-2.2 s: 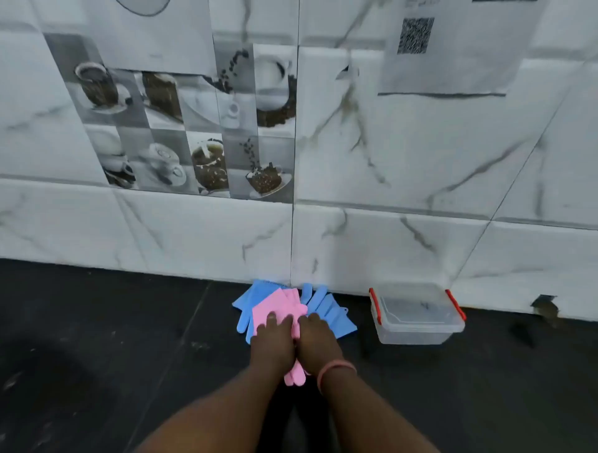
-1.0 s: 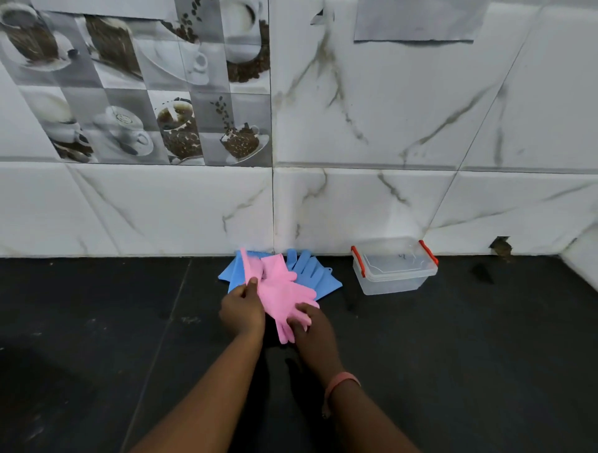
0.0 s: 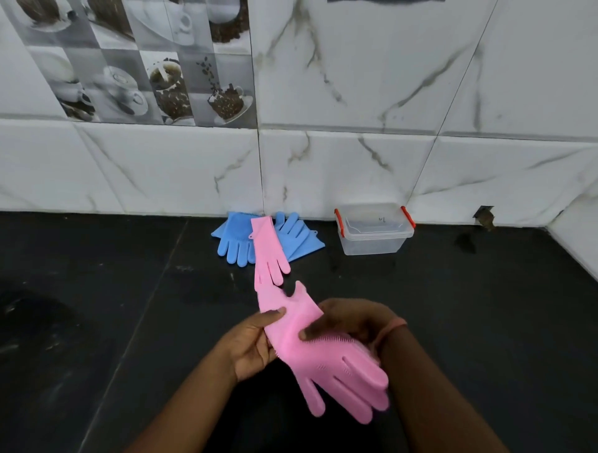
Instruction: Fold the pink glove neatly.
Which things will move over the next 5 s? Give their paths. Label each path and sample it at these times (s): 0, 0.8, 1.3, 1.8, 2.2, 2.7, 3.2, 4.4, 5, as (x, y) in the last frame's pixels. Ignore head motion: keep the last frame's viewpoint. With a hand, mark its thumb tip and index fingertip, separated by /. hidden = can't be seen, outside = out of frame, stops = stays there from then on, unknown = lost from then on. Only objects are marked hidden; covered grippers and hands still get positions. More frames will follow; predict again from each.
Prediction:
pink silicone glove: (316, 351) (301, 334) (285, 342) stops
pink silicone glove: (268, 248) (268, 248) (268, 248) (268, 248) (255, 232) (259, 262) (283, 293) (297, 332) (295, 334)
left hand: (287, 310)/(290, 310) (237, 352)/(236, 341) (295, 338)/(294, 308) (282, 332)/(272, 304) (256, 320)/(248, 294) (235, 257)/(263, 257) (273, 283)/(286, 274) (244, 312)/(254, 313) (235, 315)/(244, 318)
right hand: (303, 333)/(300, 328) (305, 334)/(319, 306) (301, 334)/(311, 306) (276, 292)/(287, 278) (277, 252)/(277, 257) (310, 261)/(294, 261) (331, 270)/(302, 288) (354, 337)/(348, 321) (355, 331)/(354, 319)

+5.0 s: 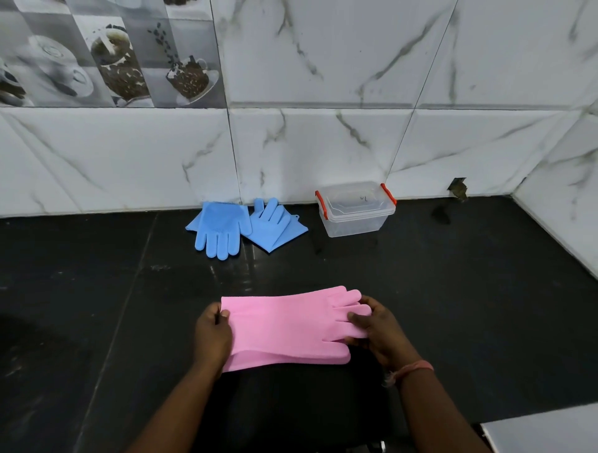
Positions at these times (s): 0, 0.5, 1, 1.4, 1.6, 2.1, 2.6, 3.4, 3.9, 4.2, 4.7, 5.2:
left hand: (223, 312)/(233, 313) (224, 321)/(232, 321) (229, 320)/(229, 314) (230, 318)/(234, 312) (230, 323)/(230, 317) (217, 325)/(218, 313) (231, 336)/(220, 330) (230, 337)/(226, 341) (241, 326)/(238, 335) (235, 327)/(233, 328) (237, 335)/(233, 332) (243, 320)/(222, 296)
right hand: (348, 313)/(345, 301) (354, 316)/(360, 314) (378, 320)/(374, 320) (367, 319)/(370, 325) (373, 325)/(372, 328) (319, 307)/(324, 291) (353, 313)/(369, 311) (365, 300)/(363, 299) (353, 307)/(370, 311) (359, 300)/(369, 308) (362, 301)/(367, 314) (328, 302)/(332, 294)

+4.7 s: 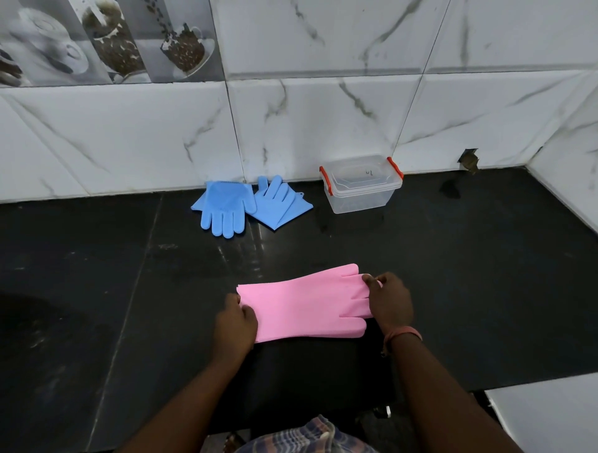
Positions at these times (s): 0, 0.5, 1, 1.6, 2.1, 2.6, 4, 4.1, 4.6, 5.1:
pink silicone glove: hidden hidden hidden hidden hidden hidden (343, 302) (339, 303) (335, 316) (339, 317)
pink silicone glove: (306, 305) (305, 308) (299, 308) (311, 308) (300, 308) (300, 308) (331, 297) (332, 297) (334, 304) (337, 304)
left hand: (244, 308)/(240, 306) (250, 294)/(228, 272) (260, 296)/(263, 280) (258, 287)/(263, 279) (274, 295)/(270, 273) (259, 291)/(243, 265) (343, 283)/(341, 270) (361, 288)/(353, 273) (322, 280)/(327, 263) (334, 269)/(331, 271)
right hand: (367, 274)/(373, 287) (333, 276)/(338, 269) (316, 288)/(322, 272) (343, 273)/(343, 276) (301, 282)/(306, 266) (299, 283)/(312, 261) (337, 261)/(316, 269) (358, 260)/(332, 269) (356, 281)/(359, 267) (364, 275)/(366, 257)

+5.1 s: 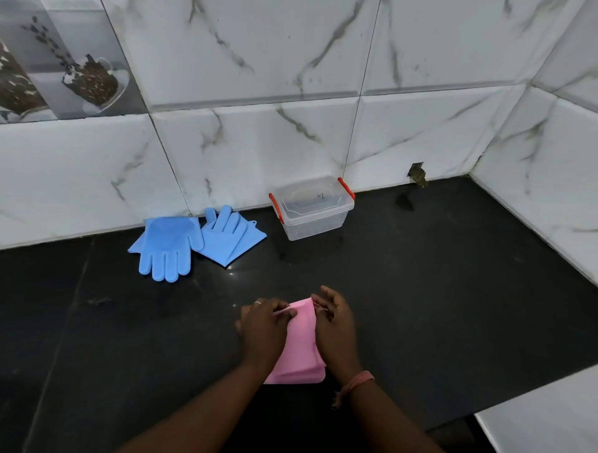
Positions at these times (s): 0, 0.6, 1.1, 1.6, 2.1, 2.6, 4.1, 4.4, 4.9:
pink silicone glove: (299, 360) (301, 359) (278, 344) (258, 350) (249, 324) (257, 319) (265, 314) stops
pink silicone glove: (298, 342) (299, 342) (275, 338) (258, 345) (249, 319) (257, 313) (263, 308) stops
left hand: (289, 306)/(287, 308) (294, 307)/(291, 308) (199, 285)/(231, 307) (198, 348)/(203, 344) (194, 322)/(195, 314) (174, 351)/(189, 350) (186, 354)/(182, 355) (179, 358)/(182, 360) (181, 353)/(179, 362)
right hand: (321, 310)/(322, 289) (308, 325)/(319, 311) (194, 333)/(200, 306) (298, 326)/(327, 315) (299, 297)/(304, 282) (325, 315)/(322, 311) (193, 303)/(192, 305) (187, 305)/(189, 308) (189, 309)/(188, 298)

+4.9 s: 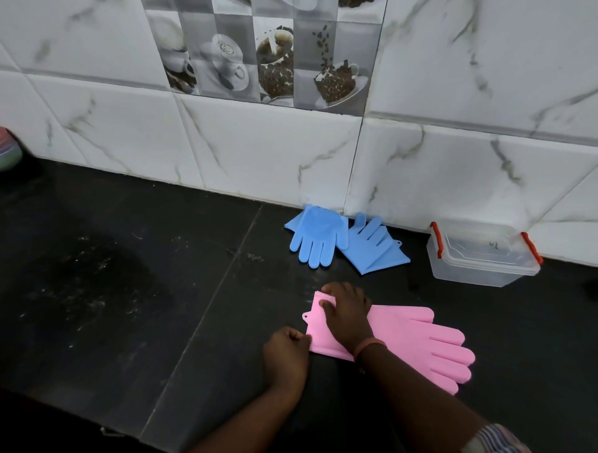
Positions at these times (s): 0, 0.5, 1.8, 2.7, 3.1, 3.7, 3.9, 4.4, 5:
pink silicone glove: (391, 341) (374, 342) (374, 342) (373, 340) (376, 337) (431, 354) (409, 362) (424, 363) (423, 364)
pink silicone glove: (391, 335) (375, 338) (375, 338) (374, 337) (373, 332) (404, 329) (410, 346) (420, 347) (421, 346)
left hand: (308, 336)/(305, 343) (369, 329)/(371, 298) (319, 322)/(317, 324) (327, 316)/(315, 316) (336, 304)/(327, 303) (427, 305)/(419, 308) (435, 314)/(427, 319) (446, 337)/(441, 336) (429, 352)/(434, 336)
right hand: (324, 300)/(324, 289) (394, 316)/(399, 292) (403, 324)/(420, 308) (398, 317)/(413, 295) (382, 314)/(396, 293) (391, 302)/(385, 311) (441, 324)/(435, 316) (451, 324)/(446, 344) (446, 353)/(444, 337)

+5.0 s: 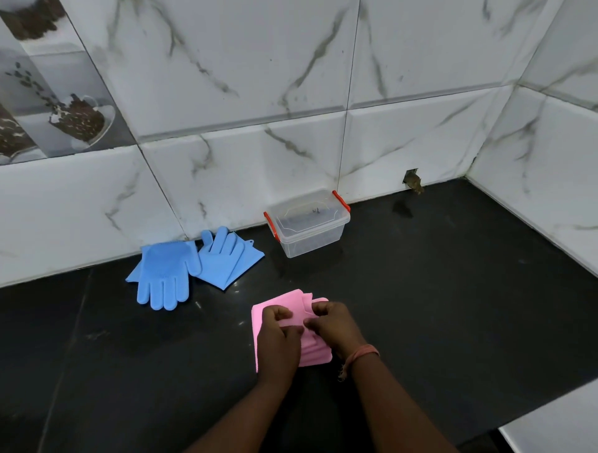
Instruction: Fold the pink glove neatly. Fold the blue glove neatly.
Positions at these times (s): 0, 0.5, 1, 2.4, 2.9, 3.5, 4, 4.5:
pink silicone glove: (301, 340) (299, 341) (306, 337) (294, 336) (308, 272) (329, 328) (333, 299) (334, 297)
pink silicone glove: (294, 325) (297, 330) (306, 329) (293, 331) (310, 279) (331, 331) (335, 301) (337, 299)
left hand: (295, 329)/(291, 314) (278, 297)/(281, 293) (297, 298)/(290, 305) (281, 322)/(278, 320) (335, 301)/(334, 298) (319, 310)/(313, 316) (317, 282)/(298, 279) (297, 278)/(288, 273)
right hand: (308, 322)/(305, 307) (318, 315)/(308, 311) (323, 312)/(315, 314) (318, 319)/(334, 306) (335, 247)/(316, 264) (343, 308)/(340, 303) (349, 276)/(351, 272) (324, 269)/(333, 252)

